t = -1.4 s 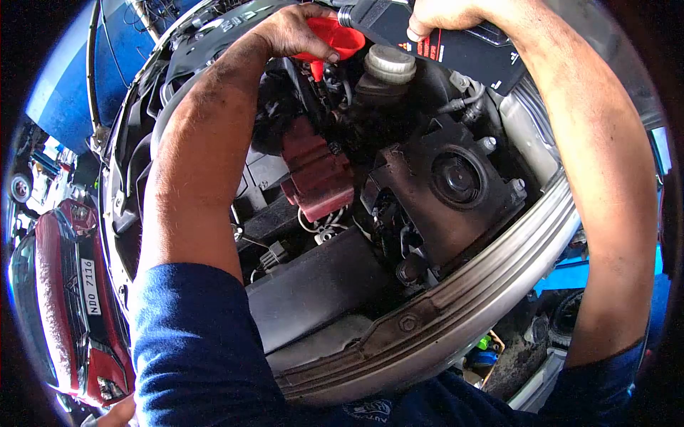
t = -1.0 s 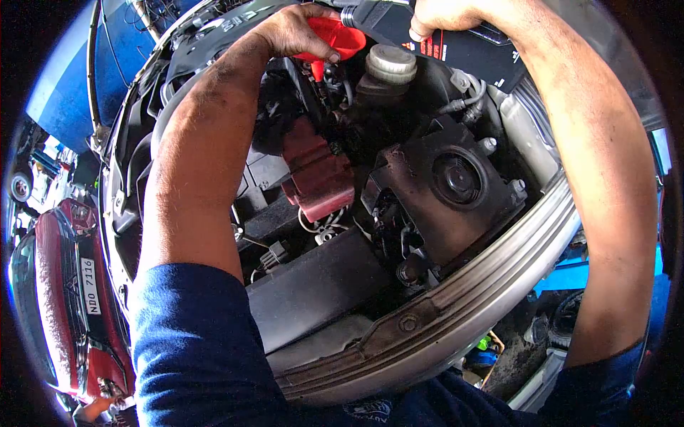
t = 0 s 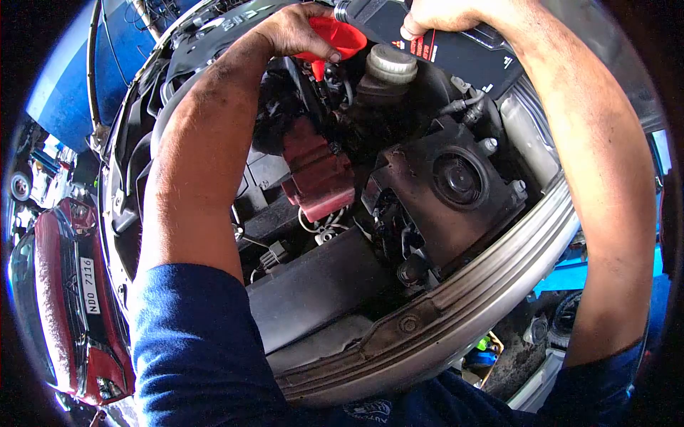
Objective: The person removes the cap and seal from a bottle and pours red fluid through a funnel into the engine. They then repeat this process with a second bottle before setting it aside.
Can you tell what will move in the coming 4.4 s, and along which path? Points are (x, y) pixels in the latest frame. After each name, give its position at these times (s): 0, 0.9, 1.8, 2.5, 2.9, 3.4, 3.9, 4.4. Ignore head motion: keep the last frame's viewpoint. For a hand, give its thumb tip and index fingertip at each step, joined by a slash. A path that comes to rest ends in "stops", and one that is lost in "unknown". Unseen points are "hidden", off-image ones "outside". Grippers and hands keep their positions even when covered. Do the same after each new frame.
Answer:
black transmission fluid bottle: (438, 42) (440, 32) (414, 21) (338, 10) (336, 11) (335, 14) (341, 10) (439, 1)
left hand: (338, 60)/(334, 33) (338, 59)/(336, 30) (340, 61)/(335, 43) (336, 62)/(343, 32) (338, 61)/(349, 31) (336, 62)/(350, 30) (333, 62)/(339, 24) (332, 76)/(344, 15)
right hand: (415, 39)/(441, 17) (430, 29)/(436, 8) (424, 14)/(423, 1) outside outside outside outside outside

